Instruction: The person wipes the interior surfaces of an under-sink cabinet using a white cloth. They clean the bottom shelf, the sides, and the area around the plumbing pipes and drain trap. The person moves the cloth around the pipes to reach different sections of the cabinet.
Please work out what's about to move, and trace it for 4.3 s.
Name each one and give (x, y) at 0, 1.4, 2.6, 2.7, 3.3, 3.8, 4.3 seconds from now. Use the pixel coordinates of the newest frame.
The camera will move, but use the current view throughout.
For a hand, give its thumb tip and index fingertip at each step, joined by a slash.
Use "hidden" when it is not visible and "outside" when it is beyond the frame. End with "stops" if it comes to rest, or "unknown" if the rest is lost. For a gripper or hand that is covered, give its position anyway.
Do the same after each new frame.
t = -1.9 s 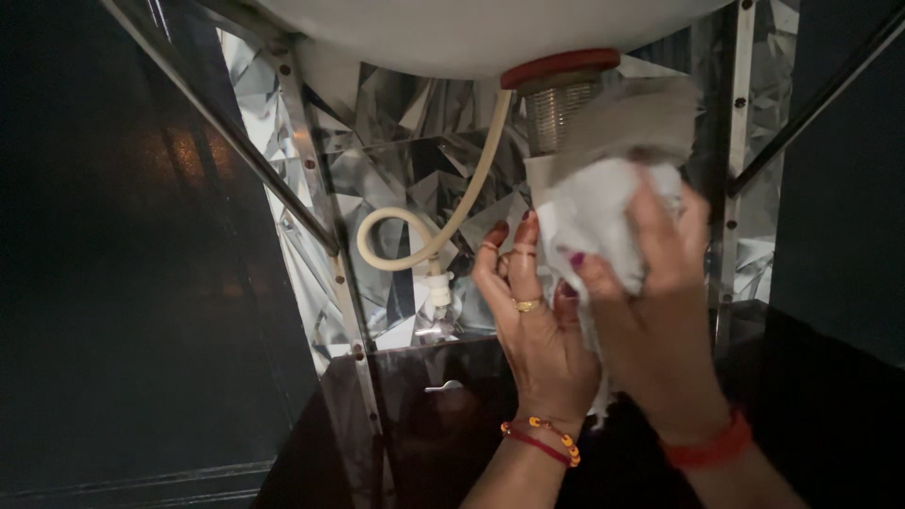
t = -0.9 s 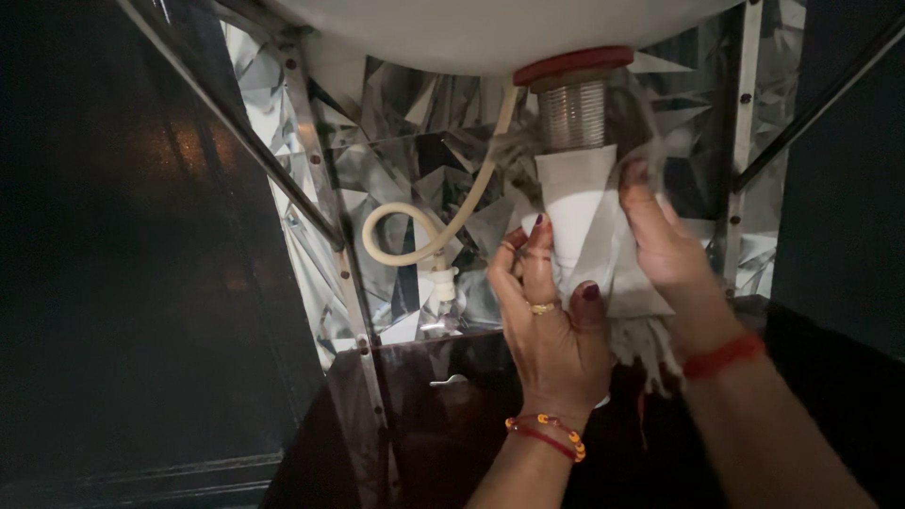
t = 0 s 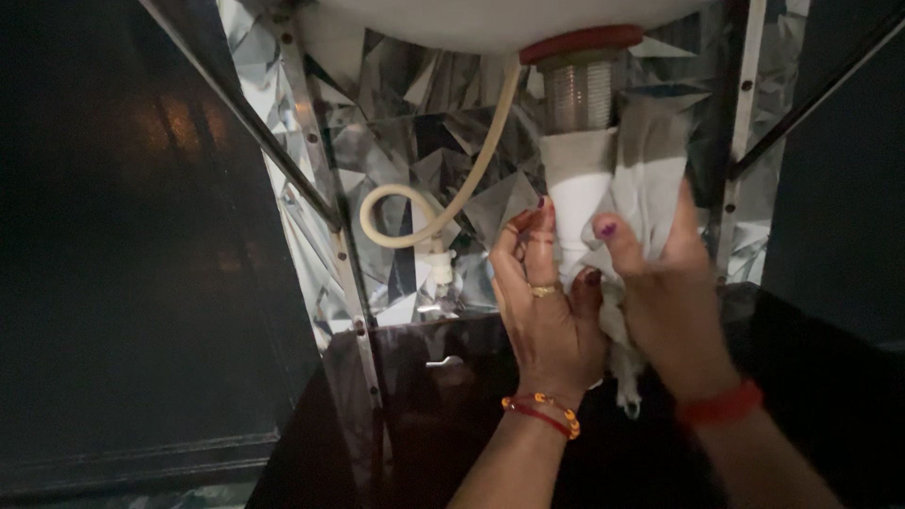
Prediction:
white cloth: (643, 212) (631, 340) (645, 376) (648, 386) (638, 354) (649, 349) (621, 316)
left hand: (595, 264)/(543, 205) (585, 273)/(559, 273) (598, 307)/(551, 282) (603, 304)/(554, 284) (606, 304)/(551, 283) (636, 362)/(654, 346) (638, 377)/(658, 357)
right hand: (623, 228)/(633, 188) (621, 283)/(626, 249) (611, 330)/(616, 277) (609, 327)/(612, 276) (634, 379)/(624, 327) (622, 369)/(621, 329) (624, 359)/(603, 313)

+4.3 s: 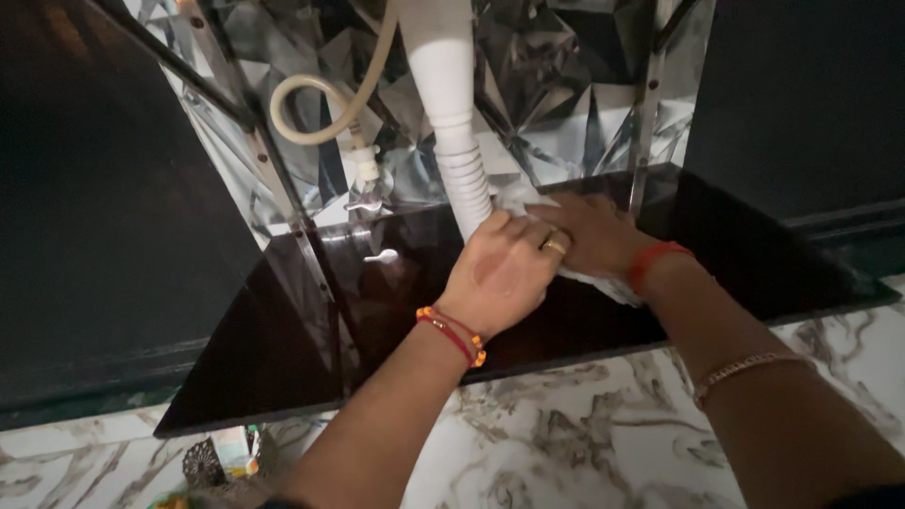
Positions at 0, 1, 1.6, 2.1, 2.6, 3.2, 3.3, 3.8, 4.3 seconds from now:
white cloth: (544, 215) (528, 211) (520, 200) (510, 197) (515, 196) (520, 199) (535, 195) (548, 200) (555, 198)
left hand: (539, 265)/(555, 246) (550, 254)/(558, 252) (550, 256)/(541, 267) (545, 242)/(539, 244) (539, 236)/(531, 235) (545, 229)/(536, 233) (545, 252)/(535, 264) (549, 242)/(538, 256) (545, 248)/(538, 264)
right hand: (545, 254)/(530, 213) (530, 224)/(512, 200) (526, 226)/(503, 193) (518, 221)/(485, 197) (527, 221)/(507, 194) (532, 224)/(513, 194) (542, 217)/(530, 188) (556, 228)/(545, 201) (561, 227)/(551, 196)

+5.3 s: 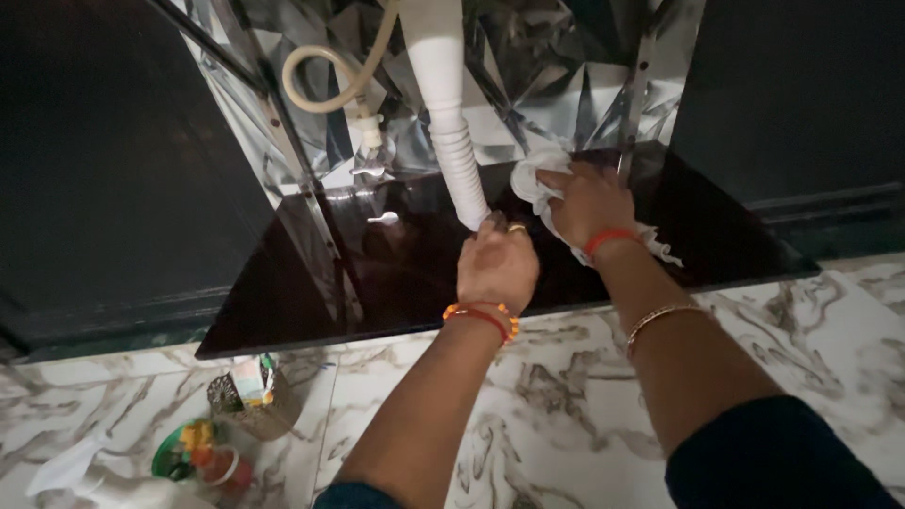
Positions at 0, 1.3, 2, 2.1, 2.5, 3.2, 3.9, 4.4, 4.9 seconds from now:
white cloth: (549, 184) (526, 205) (560, 216) (567, 214) (550, 239) (573, 237) (580, 241) (580, 243) (614, 237)
left hand: (518, 241)/(518, 245) (517, 246)/(514, 243) (501, 230)/(498, 219) (503, 232)/(501, 223) (503, 246)/(499, 221) (529, 254)/(529, 233) (539, 265)/(543, 248) (550, 272)/(535, 245) (564, 266)/(546, 244)
right hand: (553, 206)/(537, 176) (543, 238)/(522, 204) (566, 247)/(559, 213) (574, 246)/(566, 211) (568, 265)/(554, 230) (583, 269)/(580, 235) (584, 277)/(584, 234) (577, 287)/(569, 245) (634, 281)/(618, 241)

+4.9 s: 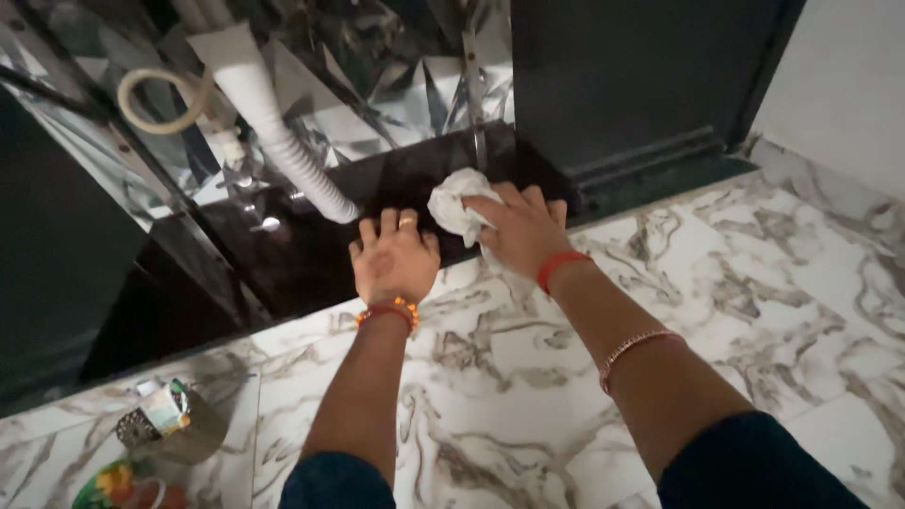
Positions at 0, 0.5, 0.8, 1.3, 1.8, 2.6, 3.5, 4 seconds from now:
white cloth: (464, 204) (476, 192) (492, 178) (493, 175) (511, 169) (546, 173) (557, 175) (561, 178)
left hand: (427, 235)/(411, 219) (435, 225)/(415, 206) (442, 219)/(429, 205) (444, 218)/(424, 203) (455, 215)/(426, 197) (476, 226)/(443, 192) (489, 251)/(467, 200) (494, 249)/(468, 200)
right hand: (485, 238)/(468, 207) (486, 231)/(475, 194) (502, 209)/(495, 174) (505, 205)/(496, 173) (502, 197)/(509, 169) (519, 197)/(550, 177) (517, 190)/(547, 186) (519, 195)/(553, 185)

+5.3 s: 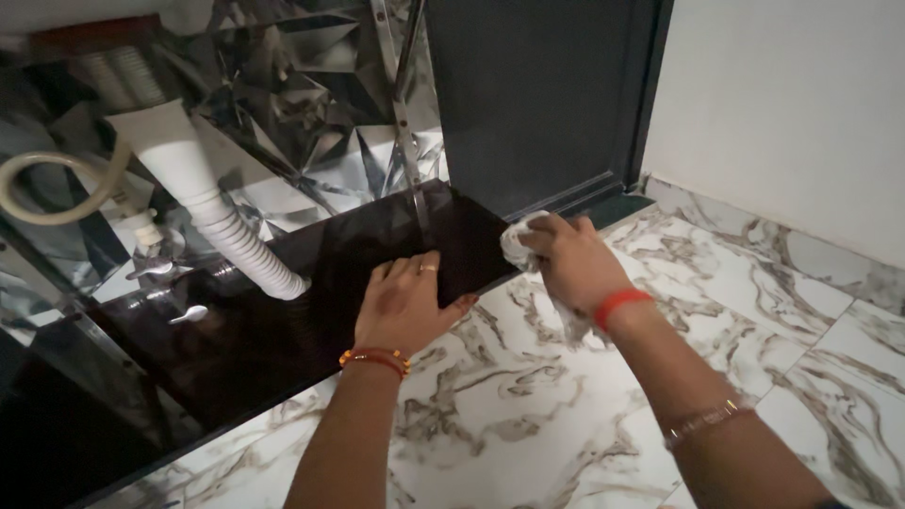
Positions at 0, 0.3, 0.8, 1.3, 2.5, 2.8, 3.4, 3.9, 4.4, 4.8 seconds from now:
white cloth: (534, 243) (528, 233) (512, 224) (508, 227) (489, 231) (487, 257) (465, 241) (459, 234) (464, 245) (453, 224)
left hand: (471, 299)/(431, 256) (471, 297)/(432, 257) (473, 297)/(431, 252) (471, 297)/(417, 238) (478, 301)/(400, 232) (480, 300)/(397, 226) (475, 299)/(396, 224) (478, 299)/(399, 225) (470, 289)/(397, 225) (453, 301)/(365, 232)
right hand: (544, 264)/(522, 244) (536, 255)/(512, 237) (514, 249)/(487, 230) (507, 261)/(483, 237) (491, 250)/(467, 228) (490, 266)/(461, 241) (480, 257)/(450, 232) (472, 250)/(446, 230) (472, 252)/(448, 230) (453, 234)/(432, 213)

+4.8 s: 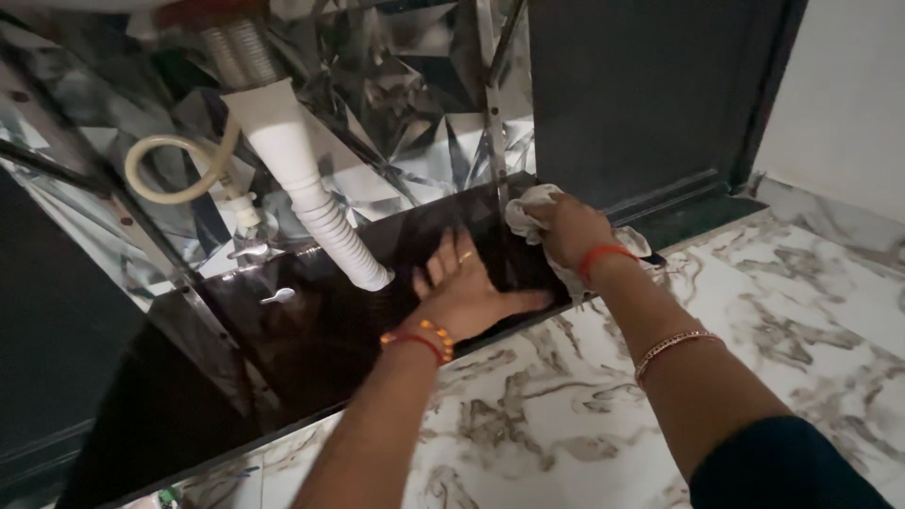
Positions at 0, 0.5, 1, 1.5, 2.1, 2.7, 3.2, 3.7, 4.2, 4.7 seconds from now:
white cloth: (544, 219) (530, 217) (524, 212) (515, 215) (498, 219) (486, 228) (474, 235) (467, 227) (466, 226) (460, 224)
left hand: (547, 305)/(454, 224) (515, 304)/(422, 231) (514, 296)/(420, 229) (510, 296)/(417, 227) (508, 290)/(410, 224) (505, 283)/(406, 222) (501, 283)/(405, 221) (499, 278)/(403, 220) (491, 279)/(404, 220) (484, 272)/(402, 221)
right hand: (543, 231)/(522, 206) (541, 234)/(517, 210) (529, 224)/(505, 202) (517, 227)/(496, 204) (503, 232)/(484, 209) (499, 246)/(470, 223) (489, 257)/(461, 233) (474, 251)/(452, 226) (476, 248)/(454, 223) (468, 244)/(448, 220)

